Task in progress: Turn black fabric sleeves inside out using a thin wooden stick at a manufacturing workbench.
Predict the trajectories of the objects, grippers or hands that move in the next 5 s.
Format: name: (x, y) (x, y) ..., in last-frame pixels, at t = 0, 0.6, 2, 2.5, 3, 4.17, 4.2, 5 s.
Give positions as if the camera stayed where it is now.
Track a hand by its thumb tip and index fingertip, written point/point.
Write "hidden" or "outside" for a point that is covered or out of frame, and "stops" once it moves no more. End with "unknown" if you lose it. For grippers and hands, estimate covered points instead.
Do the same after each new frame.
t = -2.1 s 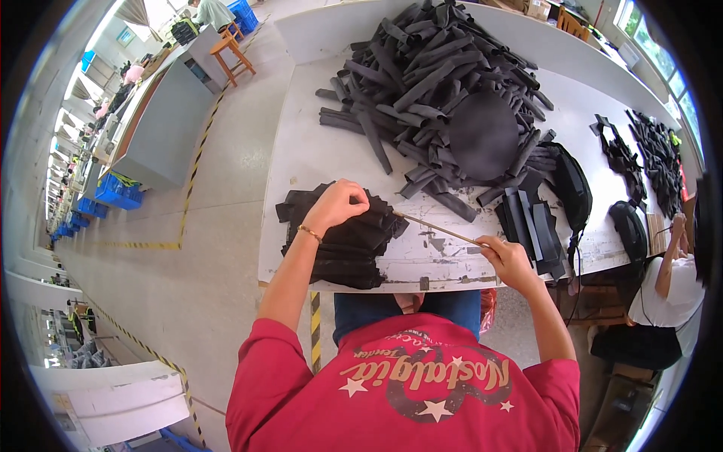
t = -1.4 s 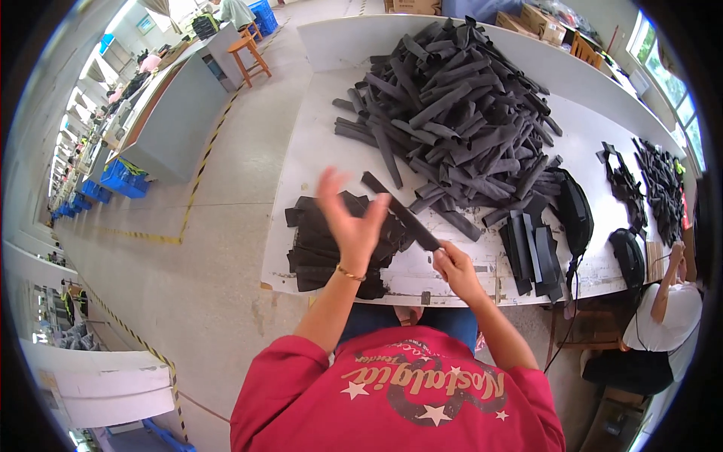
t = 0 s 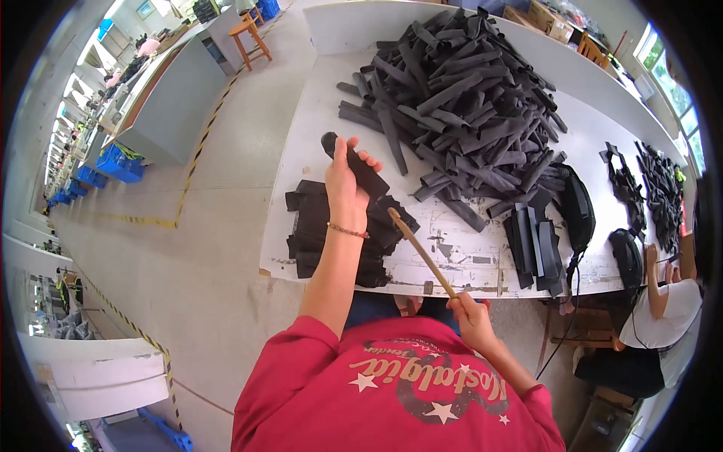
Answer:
thin wooden stick: (427, 259) (413, 197) (476, 223) (449, 199) (626, 170) (542, 161) (539, 166) (495, 170)
black fabric sleeve: (357, 166) (410, 203) (413, 224) (442, 249) (524, 173) (470, 226) (470, 226) (439, 228)
left hand: (338, 138)/(355, 142) (418, 193)/(433, 207) (390, 174)/(395, 166) (446, 254)/(460, 237) (447, 279)/(444, 286) (472, 223)/(471, 222) (471, 222)/(470, 221) (453, 231)/(453, 234)
right hand: (454, 302)/(453, 306) (430, 250)/(428, 257) (468, 272)/(473, 266) (453, 246)/(451, 245) (579, 205)/(569, 214) (500, 217)/(496, 220) (503, 216)/(499, 220) (489, 226)/(483, 221)

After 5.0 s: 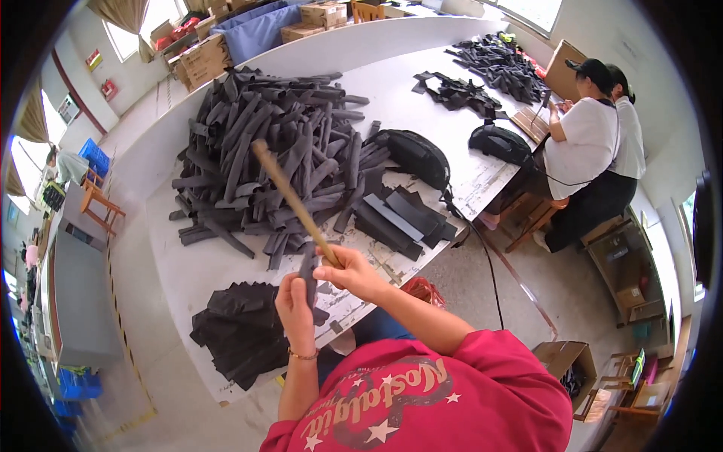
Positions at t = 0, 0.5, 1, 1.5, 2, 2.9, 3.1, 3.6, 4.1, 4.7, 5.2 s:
thin wooden stick: (298, 208) (284, 53) (296, 242) (317, 283) (306, 292) (259, 280) (258, 298) (296, 314) (306, 297) (318, 305) (350, 358)
black fabric sleeve: (308, 277) (255, 130) (250, 173) (250, 173) (250, 173) hidden hidden hidden hidden hidden hidden
black fabric sleeve: hidden hidden (246, 297) (253, 296) (248, 301) (256, 282) (261, 302) (259, 301) (275, 283) (277, 284) (214, 315)
left hand: (306, 278)/(312, 279) (290, 296)/(291, 291) (255, 307)/(253, 296) (257, 301)/(254, 291) (259, 303)/(255, 297) (283, 301)/(270, 299) (238, 297)/(245, 288) (237, 285)/(248, 285) (242, 277)/(263, 266) (240, 277)/(263, 266) (184, 306)/(193, 311)
right hand: (326, 254)/(321, 253) (280, 85)/(280, 103) (342, 256)/(337, 256) (369, 282)/(364, 279) (354, 290)/(350, 288) (305, 300)/(297, 294) (303, 313)/(295, 310) (332, 328)/(327, 326) (348, 321)/(342, 324) (362, 327)/(354, 330) (392, 353)/(384, 352)

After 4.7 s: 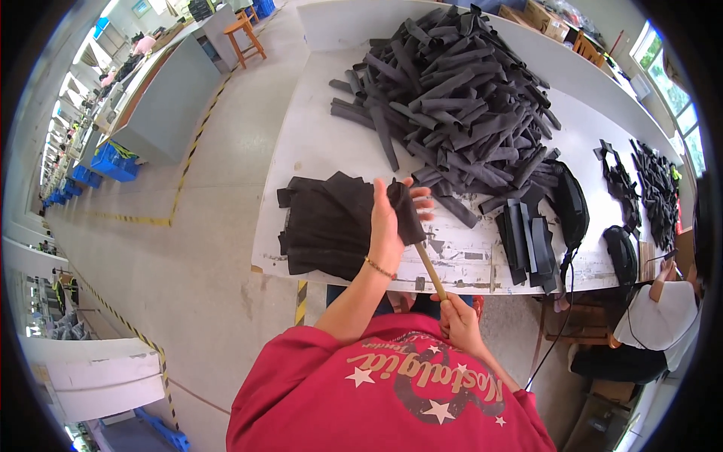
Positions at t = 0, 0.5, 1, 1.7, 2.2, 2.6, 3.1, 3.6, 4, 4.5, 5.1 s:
thin wooden stick: (424, 255) (408, 318) (426, 167) (552, 103) (454, 136) (406, 140) (460, 153) (448, 236) (439, 245) (406, 211) (406, 256)
black fabric sleeve: (404, 211) (318, 193) (401, 223) (477, 179) (432, 219) (407, 213) (434, 103) stops
black fabric sleeve: hidden hidden hidden hidden hidden hidden (371, 207) (370, 208) (370, 201) (401, 206) (390, 218)
left hand: (384, 181)/(410, 187) (299, 165)/(307, 176) (382, 180)/(390, 191) (438, 280)/(433, 292) (427, 192)/(434, 196) (370, 171)/(380, 178) (391, 214)/(393, 209) (385, 215)/(386, 210) (385, 202)/(386, 199) (389, 181)/(378, 169) (375, 180)/(380, 189)
right hand: (444, 303)/(434, 299) (445, 341)/(438, 336) (423, 233)/(426, 230) (525, 144)/(517, 150) (444, 205)/(447, 208) (439, 202)/(438, 207) (484, 201)/(477, 205) (481, 272)/(477, 274) (473, 278)/(469, 279) (432, 251)/(431, 256) (425, 298)/(427, 301)

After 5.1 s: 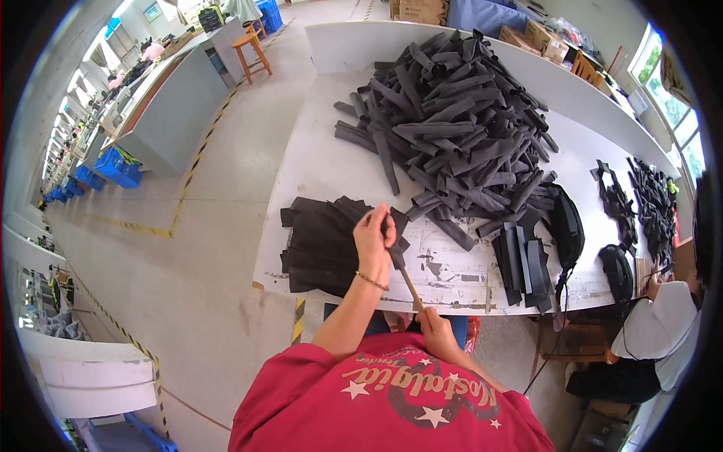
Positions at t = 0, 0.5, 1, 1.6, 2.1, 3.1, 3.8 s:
thin wooden stick: (406, 277) (458, 225) (503, 225) (459, 157) (569, 143) (487, 146) (472, 127)
black fabric sleeve: (391, 240) (367, 208) (427, 204) (422, 211) (425, 265) (444, 237) (435, 130)
left hand: (378, 203)/(382, 212) (353, 187)/(366, 194) (421, 216)/(414, 195) (420, 225)/(407, 200) (428, 278)/(432, 281) (440, 234)/(434, 216) (393, 210)/(382, 206)
right hand: (423, 318)/(424, 320) (474, 273)/(468, 275) (482, 270)/(479, 269) (435, 211)/(437, 211) (529, 178)/(522, 184) (465, 195)/(462, 207) (479, 179)/(477, 181)

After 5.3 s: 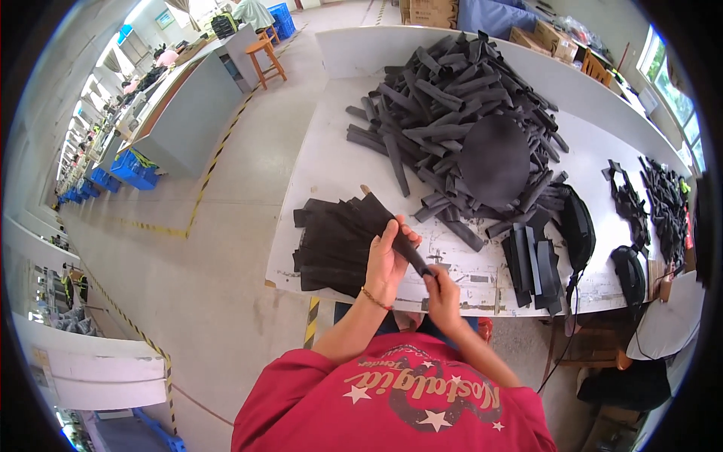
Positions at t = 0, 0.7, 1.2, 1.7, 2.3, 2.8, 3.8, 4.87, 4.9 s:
thin wooden stick: (401, 237) (405, 248) (401, 296) (425, 230) (446, 153) (514, 138) (532, 67) (443, 260) (443, 260)
black fabric sleeve: (400, 237) (403, 244) (365, 241) (402, 238) (442, 248) (456, 237) (457, 127) (444, 131) (444, 131)
left hand: (392, 222)/(403, 220) (397, 221)/(407, 222) (340, 189)/(354, 195) (362, 200)/(372, 204) (447, 251)/(450, 252) (439, 308)/(438, 320) (395, 218)/(394, 230) (388, 231)/(388, 226) (390, 231)/(390, 226)
right hand: (426, 279)/(426, 273) (414, 289)/(413, 290) (433, 338)/(436, 338) (430, 279)/(438, 268) (457, 219)/(457, 220) (483, 184)/(474, 192) (500, 104)/(491, 109) (480, 287)/(481, 276) (478, 286)/(479, 274)

